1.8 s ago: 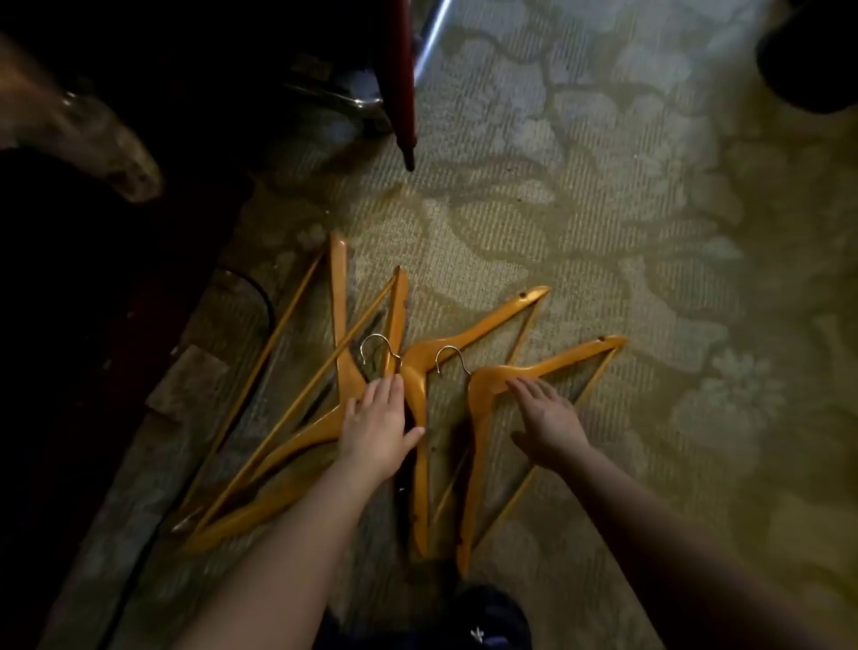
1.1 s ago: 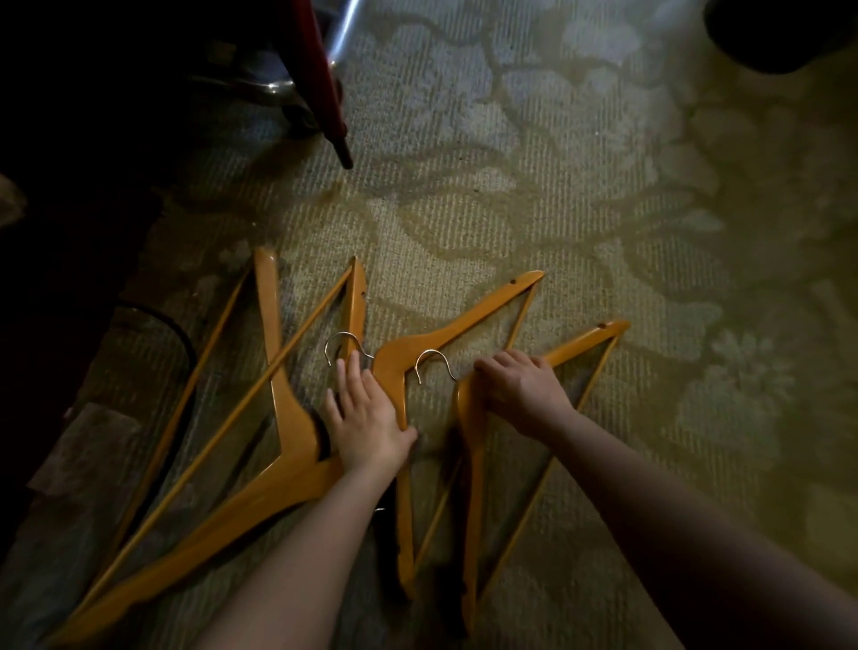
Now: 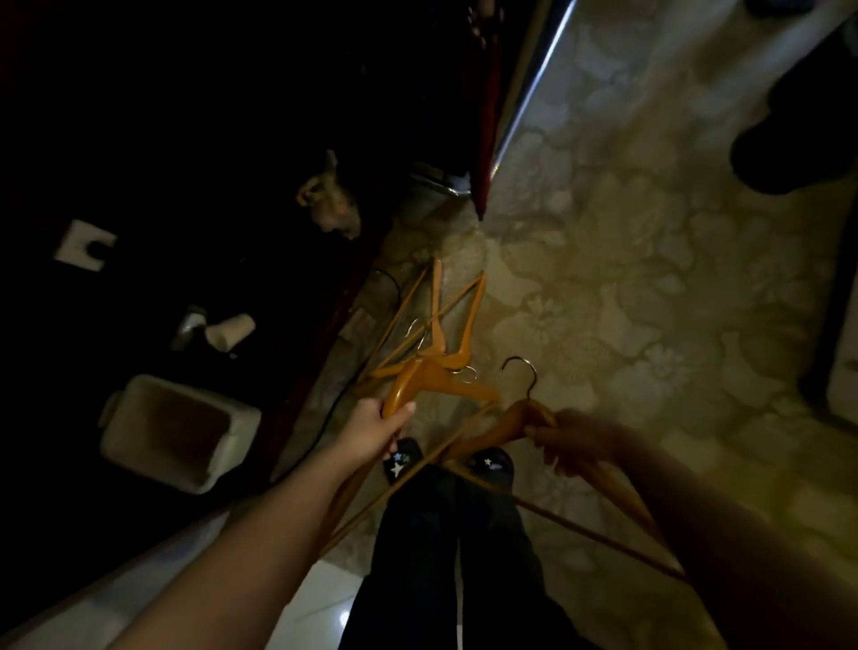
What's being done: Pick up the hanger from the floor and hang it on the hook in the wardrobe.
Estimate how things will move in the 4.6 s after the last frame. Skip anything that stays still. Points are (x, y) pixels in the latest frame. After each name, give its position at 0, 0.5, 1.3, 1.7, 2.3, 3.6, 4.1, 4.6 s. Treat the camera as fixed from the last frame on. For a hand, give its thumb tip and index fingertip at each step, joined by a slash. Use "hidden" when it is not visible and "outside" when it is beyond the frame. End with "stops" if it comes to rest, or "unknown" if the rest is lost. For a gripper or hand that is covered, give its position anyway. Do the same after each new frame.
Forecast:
wooden hanger: (526, 418) (456, 493) (439, 504) (412, 612) outside outside outside outside
wooden hanger: (418, 377) (219, 496) outside outside outside outside outside hidden
left hand: (413, 406)/(406, 424) (224, 534)/(228, 590) outside outside outside outside outside unknown
right hand: (527, 430)/(539, 448) (470, 511)/(482, 523) (467, 520)/(477, 505) (436, 638)/(431, 582) outside outside outside outside

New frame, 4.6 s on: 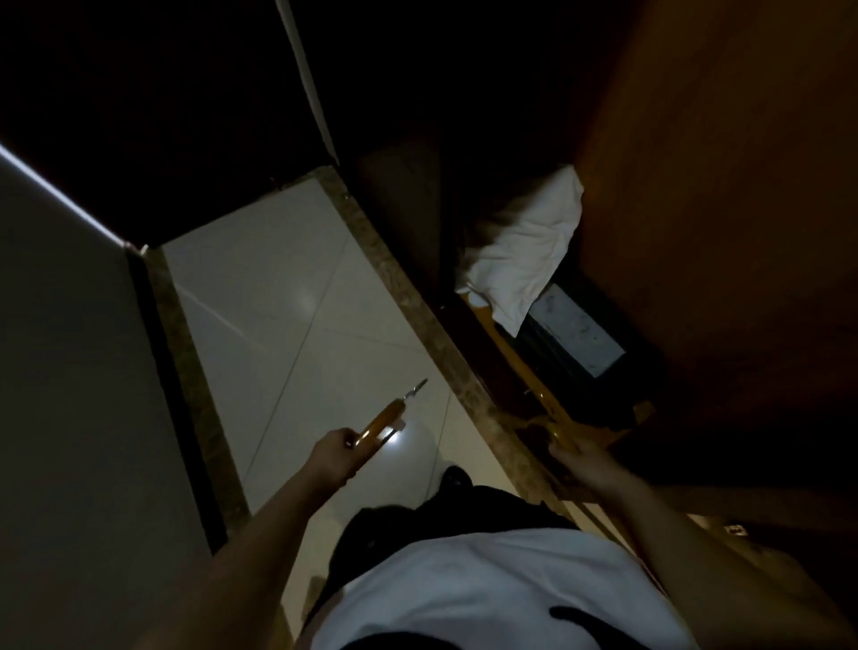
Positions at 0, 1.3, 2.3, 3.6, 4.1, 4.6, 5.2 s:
wooden hanger: (558, 433) outside hidden hidden hidden hidden hidden
wooden hanger: (382, 422) outside hidden hidden hidden hidden hidden
left hand: (385, 439)/(368, 454) outside outside unknown
right hand: (548, 446)/(545, 447) outside unknown

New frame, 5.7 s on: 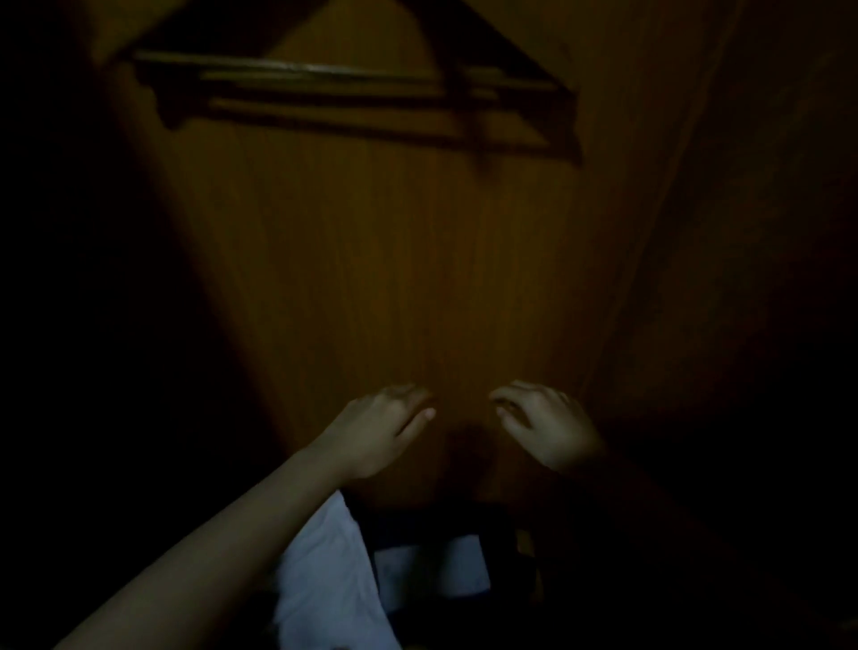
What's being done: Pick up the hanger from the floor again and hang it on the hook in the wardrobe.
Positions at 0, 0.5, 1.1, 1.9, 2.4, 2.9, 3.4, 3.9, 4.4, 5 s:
left hand: (434, 409)/(439, 392) outside outside outside outside outside outside outside outside outside
right hand: (495, 403)/(481, 389) outside outside unknown

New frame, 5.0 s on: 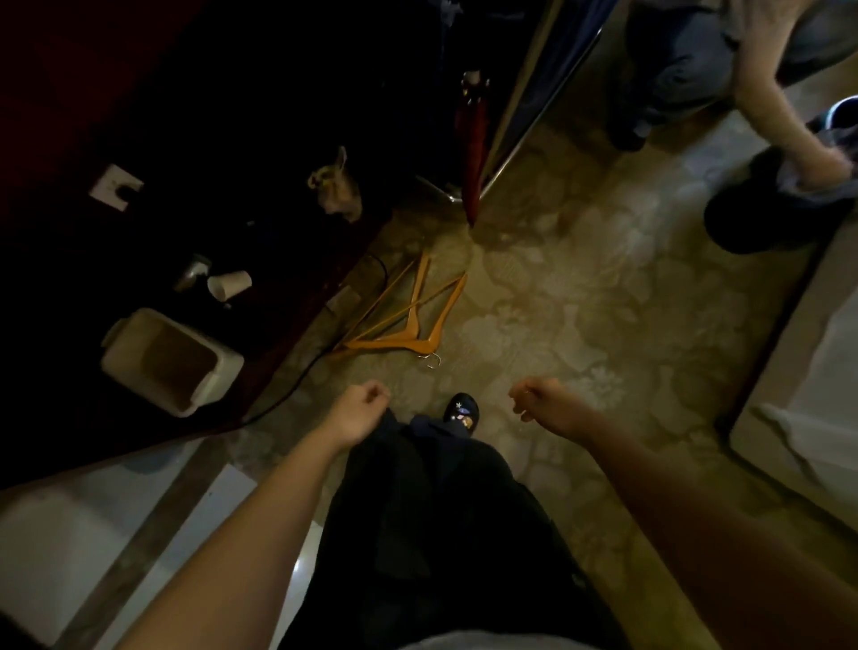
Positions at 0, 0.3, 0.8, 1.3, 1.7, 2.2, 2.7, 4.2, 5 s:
wooden hanger: (424, 346) (424, 346) (424, 346) (433, 351) (444, 357) (470, 344) (467, 344) (438, 370) (399, 321)
thick wooden hanger: (410, 330) (410, 330) (410, 330) (410, 330) (410, 330) (411, 329) (410, 332) (261, 426) (280, 536)
left hand: (385, 396)/(390, 405) (388, 362)/(390, 366) (388, 347)/(375, 329) (391, 347)/(379, 328) (387, 333)/(381, 326) (411, 340)/(402, 324) (411, 348)/(403, 327) (277, 436)/(284, 434) (295, 520)/(311, 522)
right hand: (520, 394)/(512, 404) (482, 358)/(474, 360) (438, 349)/(440, 339) (424, 353)/(420, 337) (439, 354)/(447, 356) (473, 337)/(475, 341) (472, 339)/(469, 343) (423, 384)/(437, 385) (394, 332)/(416, 336)

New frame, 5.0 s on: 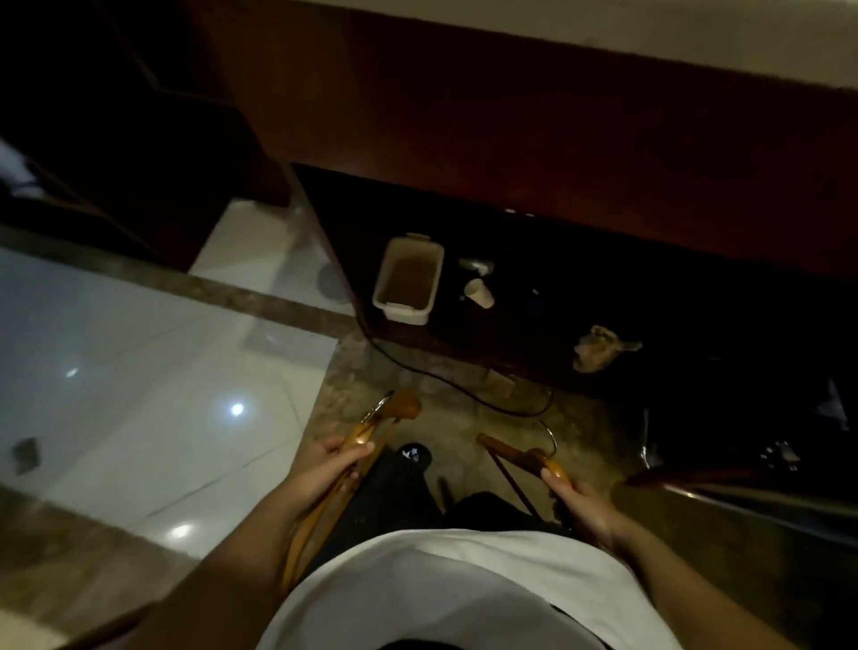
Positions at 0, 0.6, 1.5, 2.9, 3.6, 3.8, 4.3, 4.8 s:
wooden hanger: (547, 466) (505, 492) (153, 471) outside outside outside outside outside
thick wooden hanger: (358, 437) (282, 645) outside outside outside outside outside outside
left hand: (374, 445)/(369, 454) (303, 638)/outside outside outside outside outside outside outside
right hand: (540, 469)/(539, 485) (502, 498)/(516, 502) (163, 483)/(189, 492) outside outside outside outside outside

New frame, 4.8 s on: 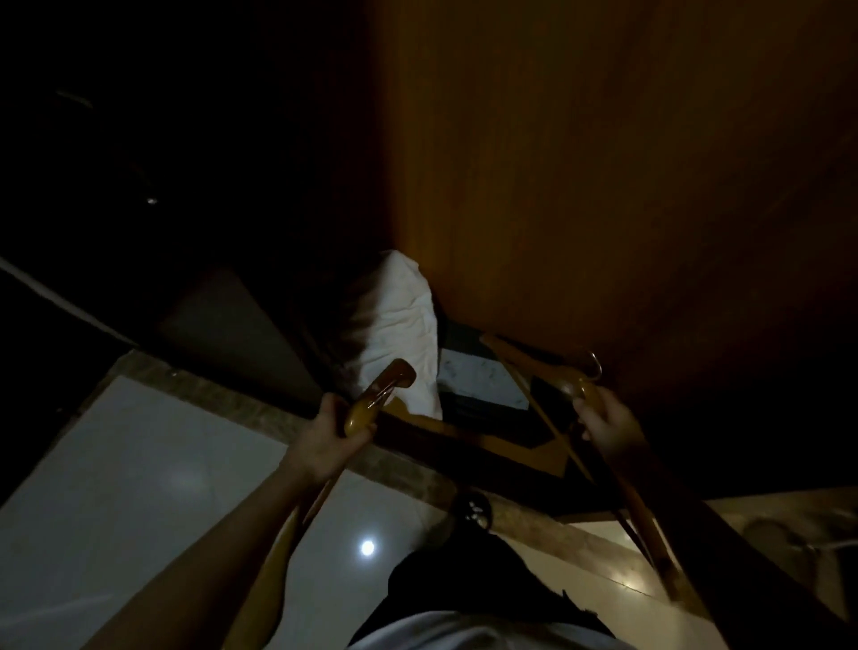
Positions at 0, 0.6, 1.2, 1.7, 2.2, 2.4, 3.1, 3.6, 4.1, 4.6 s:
wooden hanger: (576, 386) (634, 142) outside outside outside outside outside outside hidden hidden
thick wooden hanger: (362, 414) (469, 184) outside outside outside outside outside outside outside outside
left hand: (374, 426)/(355, 406) (467, 180)/(466, 201) outside outside outside outside outside outside outside outside
right hand: (575, 404)/(573, 402) (620, 155)/(627, 149) outside unknown

